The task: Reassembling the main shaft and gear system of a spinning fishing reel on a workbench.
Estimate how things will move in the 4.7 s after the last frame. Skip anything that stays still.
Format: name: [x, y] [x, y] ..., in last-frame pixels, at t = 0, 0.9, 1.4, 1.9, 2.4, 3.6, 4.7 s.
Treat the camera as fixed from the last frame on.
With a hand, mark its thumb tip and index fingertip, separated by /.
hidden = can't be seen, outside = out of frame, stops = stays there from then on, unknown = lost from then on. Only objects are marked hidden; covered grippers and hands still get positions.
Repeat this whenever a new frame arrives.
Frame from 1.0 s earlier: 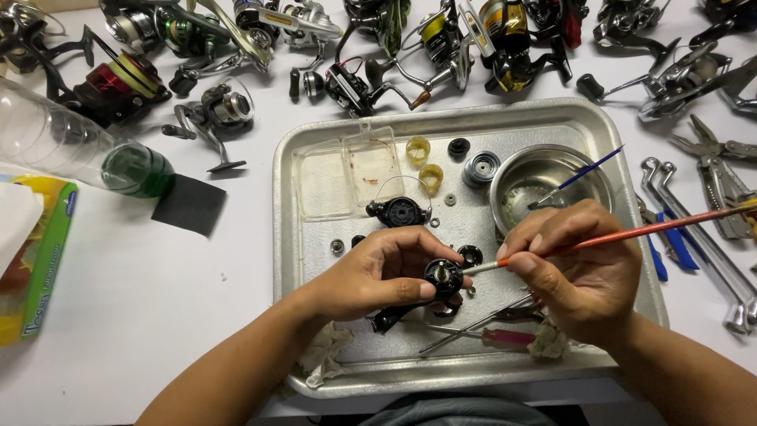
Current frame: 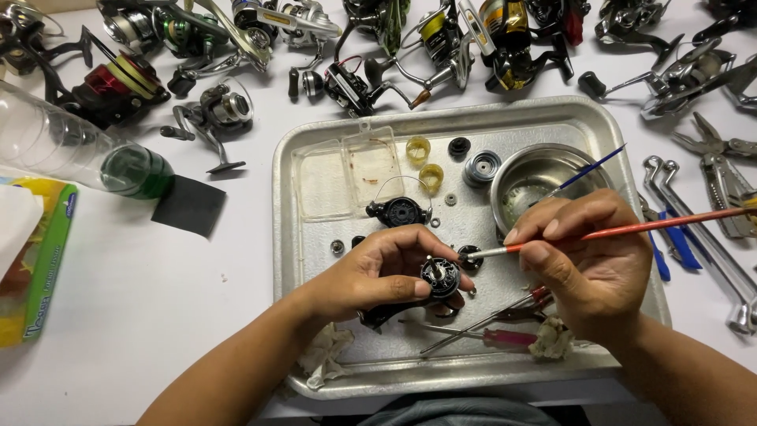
black spinning reel body with shaft: [432, 283] [433, 271] [438, 272] [437, 273] [439, 273] [435, 298] [434, 266]
red-handled paintbrush: [615, 232] [608, 232] [613, 238] [604, 262] [606, 260] [594, 257] [597, 274]
left hand: [430, 288]/[452, 264] [429, 275]/[450, 251] [438, 289]/[445, 249] [438, 288]/[442, 246] [441, 290]/[442, 248] [447, 315]/[461, 278] [434, 279]/[428, 238]
right hand: [528, 246]/[558, 237] [520, 247]/[546, 233] [516, 262]/[544, 248] [508, 278]/[539, 270] [508, 274]/[531, 269] [501, 288]/[521, 268] [529, 275]/[537, 263]

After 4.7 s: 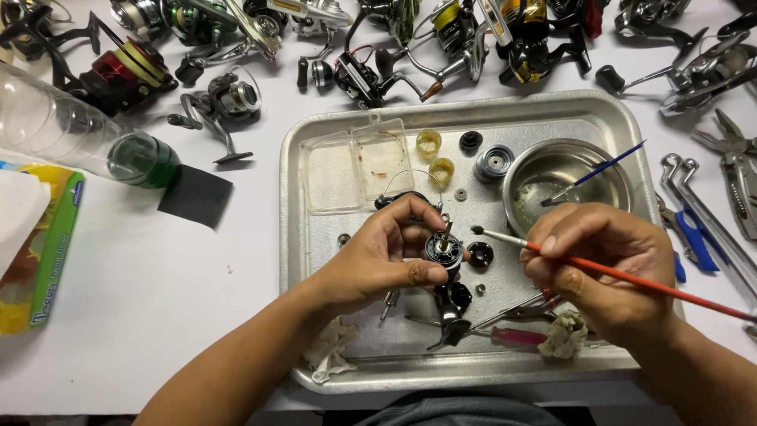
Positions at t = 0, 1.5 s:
black spinning reel body with shaft: [444, 262] [316, 170]
red-handled paintbrush: [615, 273] [655, 156]
left hand: [443, 275]/[437, 233] [300, 162]/[311, 137]
right hand: [542, 272]/[551, 261] [598, 189]/[607, 174]

